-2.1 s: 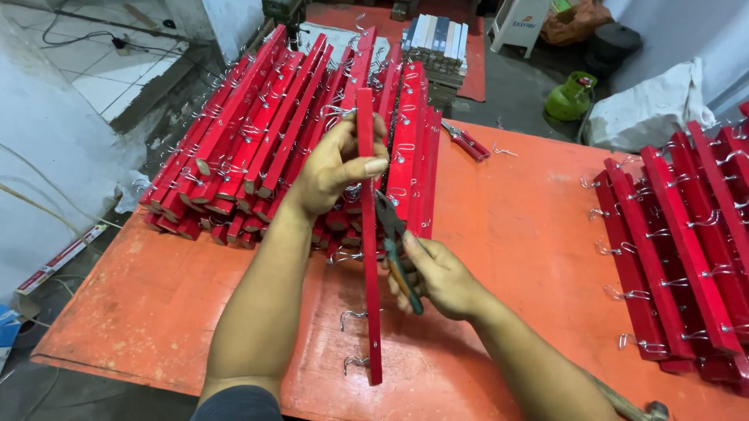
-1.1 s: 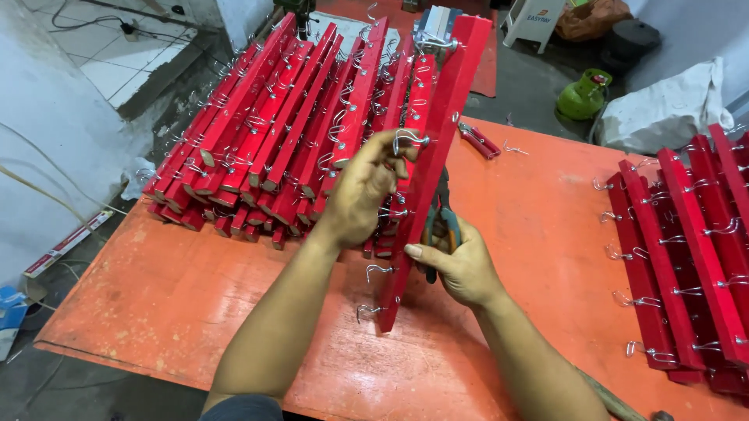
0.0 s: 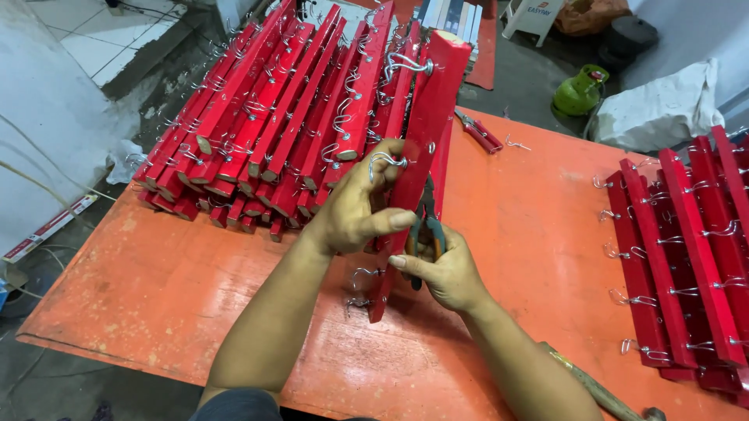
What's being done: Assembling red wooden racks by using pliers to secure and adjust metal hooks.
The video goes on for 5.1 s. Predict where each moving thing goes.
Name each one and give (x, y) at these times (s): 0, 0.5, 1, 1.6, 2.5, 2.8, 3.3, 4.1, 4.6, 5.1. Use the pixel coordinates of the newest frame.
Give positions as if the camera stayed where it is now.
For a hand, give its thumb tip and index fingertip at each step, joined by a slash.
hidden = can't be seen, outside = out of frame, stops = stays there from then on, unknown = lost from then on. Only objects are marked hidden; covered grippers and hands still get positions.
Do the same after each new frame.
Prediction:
green-handled pliers: (426, 228) (456, 225) (451, 237) (454, 234) (415, 259) (434, 242) (500, 228) (552, 216) (535, 230) (483, 236)
red wooden hook rack: (410, 187) (402, 190) (395, 186) (395, 187) (392, 183) (384, 179) (429, 201) (551, 237) (497, 225) (453, 226)
left hand: (395, 212)/(420, 152) (409, 234)/(418, 167) (409, 238)/(419, 175) (410, 237)/(419, 174) (410, 185)/(413, 148) (395, 164)/(399, 139) (397, 170)/(390, 152) (443, 256)/(431, 212) (465, 288)/(445, 243) (455, 261)/(445, 167)
right hand: (400, 258)/(411, 247) (466, 232)/(452, 241) (463, 240)/(433, 237) (458, 237)/(438, 241) (411, 261)/(410, 290) (416, 276)/(422, 264) (496, 259)/(469, 248) (576, 238)/(521, 247) (504, 236)/(498, 219) (440, 256)/(449, 239)

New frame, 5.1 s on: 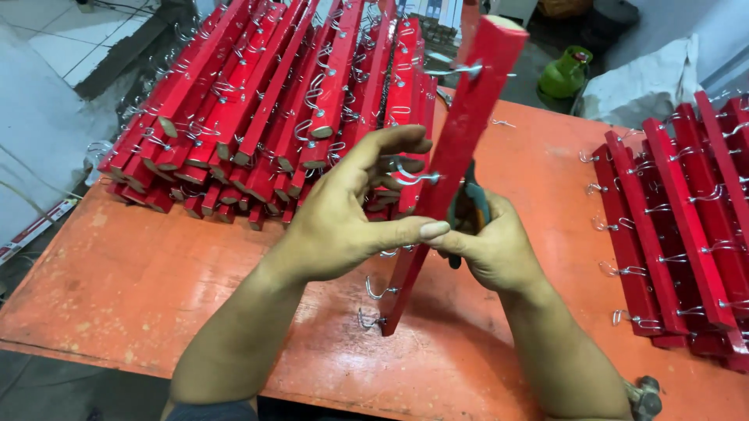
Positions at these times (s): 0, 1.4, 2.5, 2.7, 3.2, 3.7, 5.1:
green-handled pliers: (468, 208) (439, 176) (408, 209) (390, 212) (388, 210) (383, 212) (372, 216)
red wooden hook rack: (435, 196) (359, 191) (359, 179) (360, 183) (348, 196) (345, 201) (330, 209)
left hand: (436, 229)/(422, 132) (382, 175)/(371, 139) (382, 157)/(363, 108) (382, 154)/(365, 115) (258, 84)/(258, 46) (264, 88)/(269, 101) (196, 78)/(261, 49)
right hand: (424, 231)/(433, 214) (441, 186)/(447, 203) (398, 213)/(400, 238) (364, 247)/(383, 239) (370, 254)/(389, 241) (366, 254)/(382, 249) (354, 264)/(369, 248)

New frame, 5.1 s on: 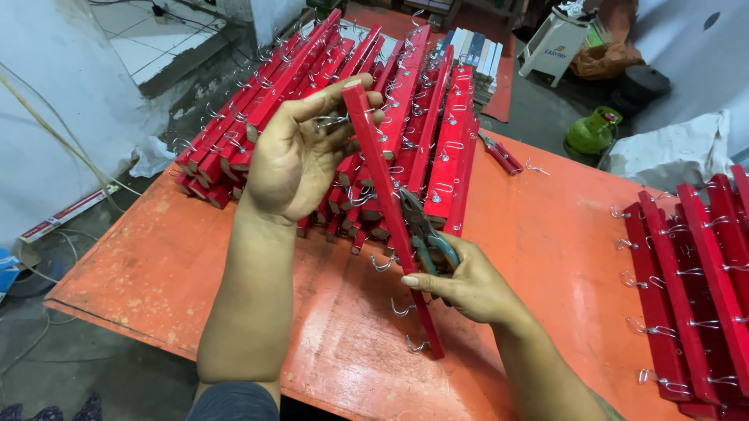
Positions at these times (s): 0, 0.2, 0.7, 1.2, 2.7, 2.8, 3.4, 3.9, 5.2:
green-handled pliers: (425, 237) (425, 238) (422, 244) (449, 218) (494, 116) (497, 117) (437, 169) (449, 201) (492, 105)
red wooden hook rack: (396, 225) (396, 229) (392, 239) (388, 241) (419, 232) (421, 233) (408, 232) (405, 226) (421, 151)
left hand: (314, 99)/(367, 82) (322, 117)/(365, 83) (377, 150)/(366, 87) (373, 152)/(358, 97) (420, 131)/(415, 82) (422, 132)/(415, 82) (393, 130)/(393, 79) (380, 117)/(386, 65) (351, 200)/(328, 203)
right hand: (403, 280)/(417, 267) (402, 285)/(413, 269) (402, 291)/(419, 274) (458, 237)/(453, 253) (494, 124)/(491, 140) (490, 124)/(494, 142) (444, 137)/(445, 206) (451, 207)/(432, 220) (488, 131)/(494, 99)

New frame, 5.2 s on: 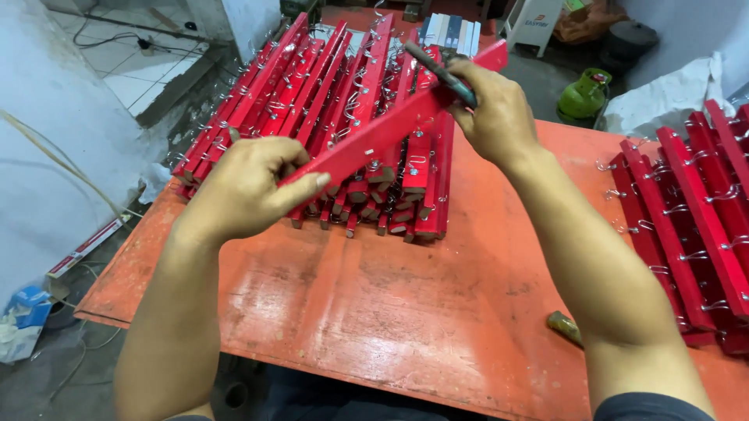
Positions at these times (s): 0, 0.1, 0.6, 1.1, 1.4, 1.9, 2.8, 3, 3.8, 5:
green-handled pliers: (447, 77) (446, 75) (478, 171) (491, 211) (486, 218) (477, 223) (722, 303) outside (748, 308) (665, 235)
red wooden hook rack: (386, 129) (368, 120) (325, 72) (330, 75) (333, 77) (316, 84) stops
red wooden hook rack: (662, 229) (662, 229) (662, 229) (662, 229) (662, 229) (662, 229) (662, 229) (662, 229) (658, 222) (583, 231)
left hand: (325, 179)/(306, 186) (307, 167)/(277, 175) (304, 133)/(286, 135) (327, 125)/(311, 121) (333, 129)/(317, 123) (332, 117)/(317, 117) (624, 232)/(612, 232) (653, 237)/(639, 241) (665, 240)/(646, 248) (559, 249)/(554, 260)
right hand: (448, 103)/(448, 72) (439, 102)/(450, 67) (465, 189)/(469, 176) (486, 228)/(486, 221) (481, 235)/(483, 225) (475, 239)/(476, 232) (697, 311)/(708, 312) (744, 322)/outside (728, 312)/(731, 313) (640, 232)/(636, 229)

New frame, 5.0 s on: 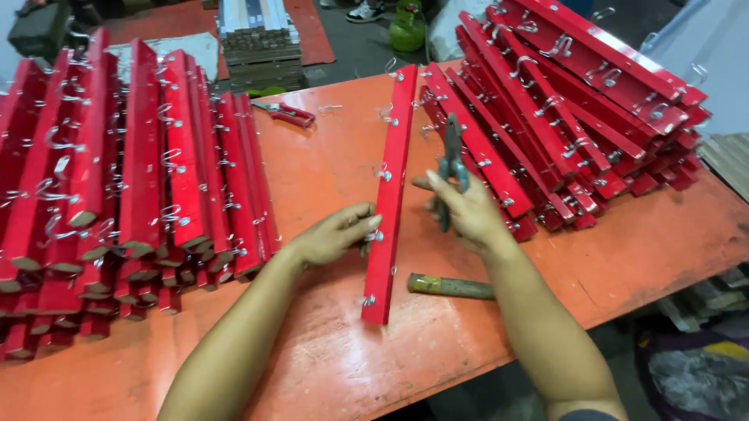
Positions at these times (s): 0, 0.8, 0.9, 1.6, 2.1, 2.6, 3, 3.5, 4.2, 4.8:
green-handled pliers: (452, 167) (310, 193) (288, 202) (184, 251) (148, 272) (143, 283) (160, 277) (159, 206) (145, 208) (135, 282)
red wooden hook rack: (390, 193) (277, 245) (254, 250) (151, 305) (57, 366) (59, 370) (103, 364) (72, 386) (84, 379) (75, 373)
left hand: (378, 220)/(381, 230) (156, 210)/(141, 175) (125, 194)/(82, 147) outside outside outside outside outside/(0, 217) outside/(14, 221) outside/(6, 227)
right hand: (429, 175)/(432, 170) (273, 215)/(286, 204) (252, 238)/(267, 221) (151, 313)/(174, 285) (120, 346)/(142, 304) (117, 356)/(137, 318) (150, 342)/(162, 303) (158, 211)/(163, 222) (138, 211)/(162, 227) (115, 255)/(156, 308)

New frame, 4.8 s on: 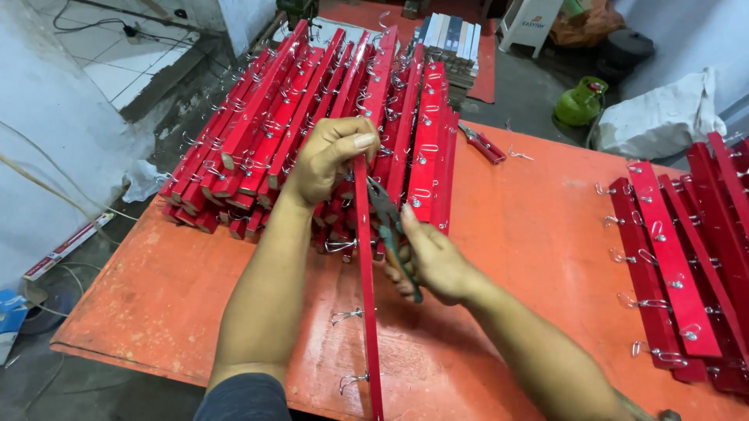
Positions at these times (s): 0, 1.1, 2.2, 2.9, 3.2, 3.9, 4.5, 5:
green-handled pliers: (392, 234) (438, 184) (398, 173) (393, 174) (436, 192) (428, 202) (411, 226) (396, 238)
red wooden hook rack: (367, 284) (402, 235) (367, 230) (364, 231) (363, 232) (364, 231) (362, 225) (367, 224)
left hand: (370, 138)/(369, 160) (344, 129)/(350, 113) (302, 124)/(381, 114) (365, 161)/(363, 138) (367, 171)/(360, 141) (373, 174)/(364, 141) (365, 162)/(359, 140) (347, 143)/(360, 134)
right hand: (397, 209)/(389, 260) (402, 204)/(412, 195) (371, 213)/(382, 190) (370, 216)/(375, 186) (443, 196)/(425, 200) (435, 201)/(421, 214) (412, 200)/(424, 258) (399, 223)/(387, 260)

